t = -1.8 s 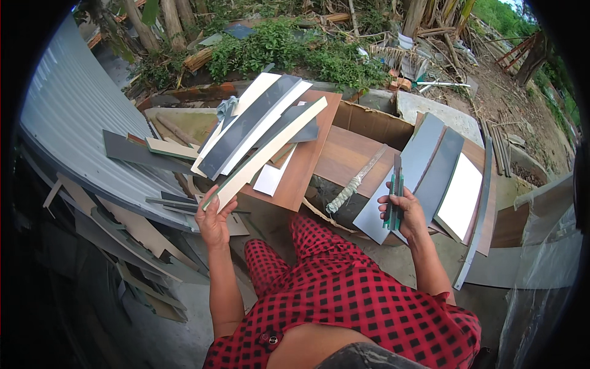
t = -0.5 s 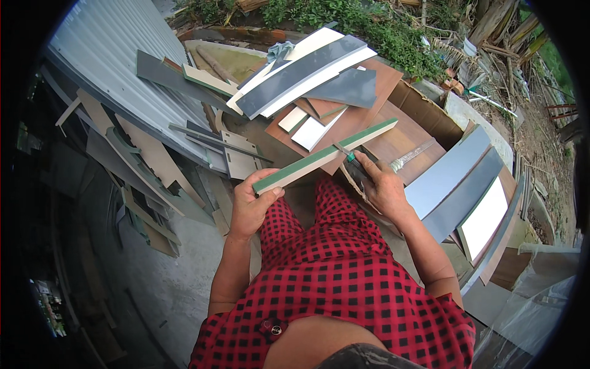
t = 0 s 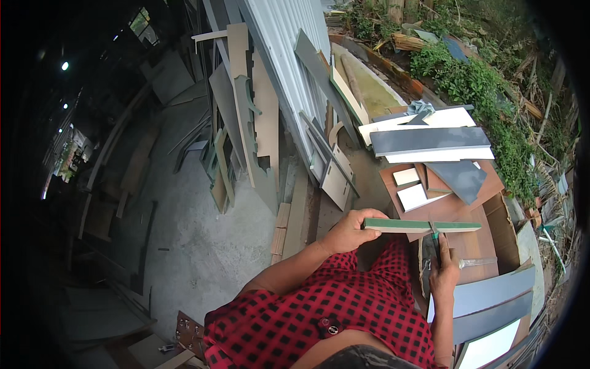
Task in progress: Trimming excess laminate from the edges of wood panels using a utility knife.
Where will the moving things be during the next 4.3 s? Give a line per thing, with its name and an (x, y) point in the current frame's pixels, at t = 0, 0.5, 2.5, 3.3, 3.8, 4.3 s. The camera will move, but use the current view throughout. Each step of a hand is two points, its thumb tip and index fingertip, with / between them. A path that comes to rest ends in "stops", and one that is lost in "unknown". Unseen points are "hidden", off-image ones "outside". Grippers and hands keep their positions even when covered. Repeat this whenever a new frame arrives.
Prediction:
green and black utility knife: (437, 244) (481, 240) (367, 232) (448, 234) (440, 230) (456, 231)
narrow cream strip with green edge: (422, 226) (420, 224) (412, 215) (417, 214) (423, 216) (424, 218)
left hand: (379, 232)/(386, 220) (377, 231)/(382, 220) (362, 218)/(370, 206) (359, 215)/(365, 206) (355, 215)/(359, 205) (347, 214)/(351, 214)
right hand: (438, 260)/(443, 234) (478, 247)/(486, 231) (371, 254)/(378, 221) (441, 248)/(454, 229) (436, 245)/(447, 223) (446, 237)/(445, 233)

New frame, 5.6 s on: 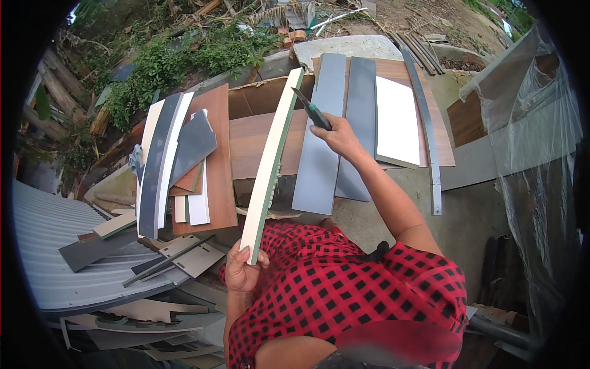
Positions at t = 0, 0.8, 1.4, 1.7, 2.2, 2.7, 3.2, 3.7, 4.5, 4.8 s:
green and black utility knife: (314, 113) (369, 111) (270, 156) (262, 148) (266, 142) (268, 145) (270, 144) (269, 144) (204, 194) (201, 194)
narrow cream strip with green edge: (272, 159) (253, 175) (261, 167) (262, 159) (262, 151) (266, 147) stops
long dark gray panel: (156, 161) (156, 161) (156, 161) (156, 161) (156, 161) (156, 161) (161, 159) (166, 179) (198, 205) (192, 211)
left hand: (244, 248)/(255, 241) (240, 254)/(248, 248) (253, 238)/(258, 232) (248, 218)/(253, 215) (256, 212)/(251, 204) (198, 208)/(190, 205) (169, 230)/(139, 223) (185, 245)/(155, 242) (216, 283)/(190, 285) (204, 291)/(204, 279)
right hand: (314, 131)/(313, 124) (378, 124)/(375, 116) (265, 164)/(260, 160) (258, 160)/(258, 156) (261, 154)/(263, 151) (273, 158)/(274, 156) (274, 159)/(273, 155) (274, 159)/(274, 155) (197, 202)/(194, 199) (196, 204)/(191, 200)

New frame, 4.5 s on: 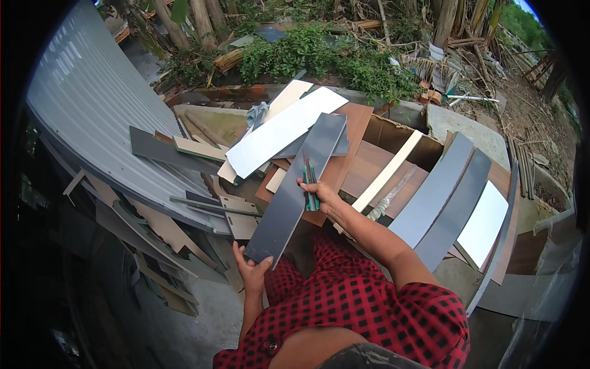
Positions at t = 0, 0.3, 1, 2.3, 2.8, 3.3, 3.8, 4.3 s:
green and black utility knife: (310, 183) (313, 182) (333, 196) (250, 252) (280, 225) (311, 213) (326, 208) (331, 201)
long dark gray panel: (295, 187) (290, 189) (296, 207) (298, 207) (297, 207) (299, 216) stops
left hand: (268, 257)/(241, 242) (255, 256)/(262, 248) (251, 260)/(253, 251) (255, 255)/(256, 252) (258, 257)/(258, 252) (269, 266)/(269, 262) (273, 269)/(273, 262) (275, 271)/(274, 260)
right hand: (300, 185)/(297, 181) (303, 186)/(299, 180) (328, 201)/(315, 200) (291, 269)/(250, 254) (315, 240)/(284, 226) (336, 231)/(312, 213) (347, 226)/(322, 206) (350, 220)/(328, 198)

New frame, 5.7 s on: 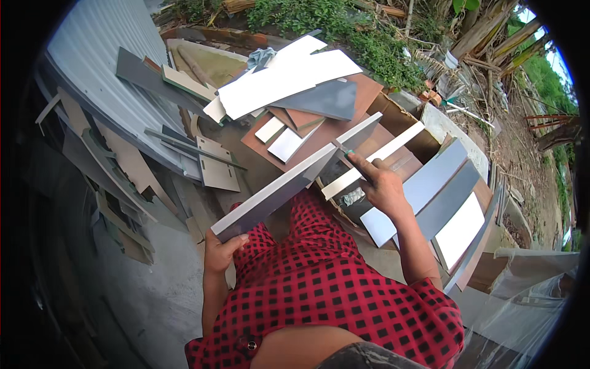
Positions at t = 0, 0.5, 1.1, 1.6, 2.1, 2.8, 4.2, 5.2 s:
green and black utility knife: (352, 158) (384, 135) (343, 159) (293, 197) (364, 147) (384, 145) (370, 156) (354, 147)
long dark gray panel: (300, 177) (305, 174) (302, 176) (302, 176) (304, 174) (305, 173) (320, 159) (292, 161)
left hand: (244, 235)/(243, 221) (243, 236)/(241, 225) (242, 231)/(241, 217) (244, 231)/(243, 217) (240, 231)/(239, 219) (239, 231)/(238, 215) (225, 191)/(232, 184) (221, 196)/(223, 171)
right hand: (367, 185)/(353, 155) (390, 159)/(383, 133) (358, 182)/(344, 154) (324, 214)/(293, 196) (377, 173)/(364, 146) (383, 144)/(374, 138) (369, 157)/(361, 161) (353, 170)/(352, 153)

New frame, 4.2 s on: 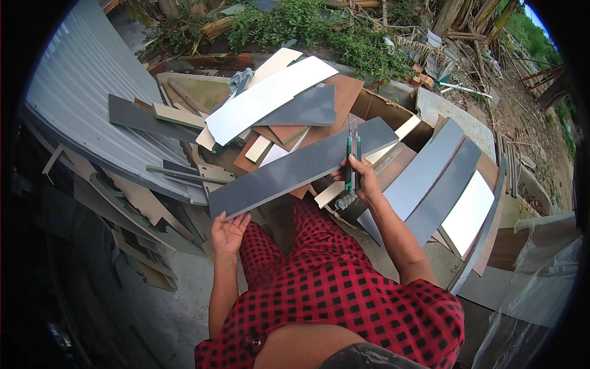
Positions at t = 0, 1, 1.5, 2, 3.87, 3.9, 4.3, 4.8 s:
green and black utility knife: (352, 155) (328, 151) (218, 216) (268, 190) (307, 187) (305, 184) (311, 169) (412, 160)
long dark gray panel: (304, 168) (266, 177) (271, 179) (274, 180) (283, 170) (284, 171) (292, 172) (381, 172)
left hand: (222, 213)/(229, 206) (212, 218)/(211, 196) (219, 225)/(212, 205) (220, 227)/(211, 207) (197, 232)/(202, 212) (198, 234)/(203, 213) (210, 242)/(212, 221) (313, 228)/(319, 215)
right hand: (352, 156)/(345, 162) (331, 173)/(328, 156) (257, 233)/(220, 209) (302, 210)/(272, 184) (312, 189)/(299, 184) (308, 187)/(293, 183) (310, 171)/(299, 171) (411, 166)/(402, 169)

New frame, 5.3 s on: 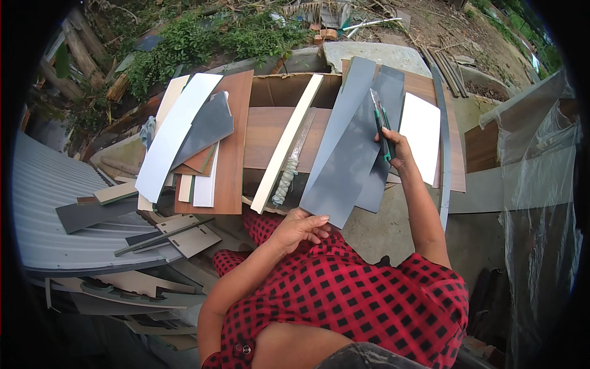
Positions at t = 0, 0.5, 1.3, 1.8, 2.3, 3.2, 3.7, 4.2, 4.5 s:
green and black utility knife: (382, 126) (385, 126) (370, 135) (360, 136) (361, 140) (356, 131) (338, 135) (241, 146) (148, 240)
long dark gray panel: (353, 152) (369, 147) (377, 130) stops
wide white notched panel: (174, 133) (174, 133) (174, 133) (180, 130) (185, 133) (159, 134) (169, 172) (188, 184) (198, 187)
left hand: (323, 216)/(326, 216) (336, 219)/(336, 203) (247, 189)/(255, 174) (154, 192)/(161, 199) (160, 186)/(166, 186) (129, 201)/(131, 193) (123, 236)/(120, 226) (153, 257)/(146, 246) (168, 264)/(162, 255)
right hand: (383, 129)/(379, 134) (383, 130)/(383, 136) (373, 149)/(381, 149) (369, 148)/(381, 145) (368, 153)/(379, 149) (360, 145)/(367, 141) (336, 148)/(340, 150) (264, 169)/(246, 136) (200, 240)/(151, 234)

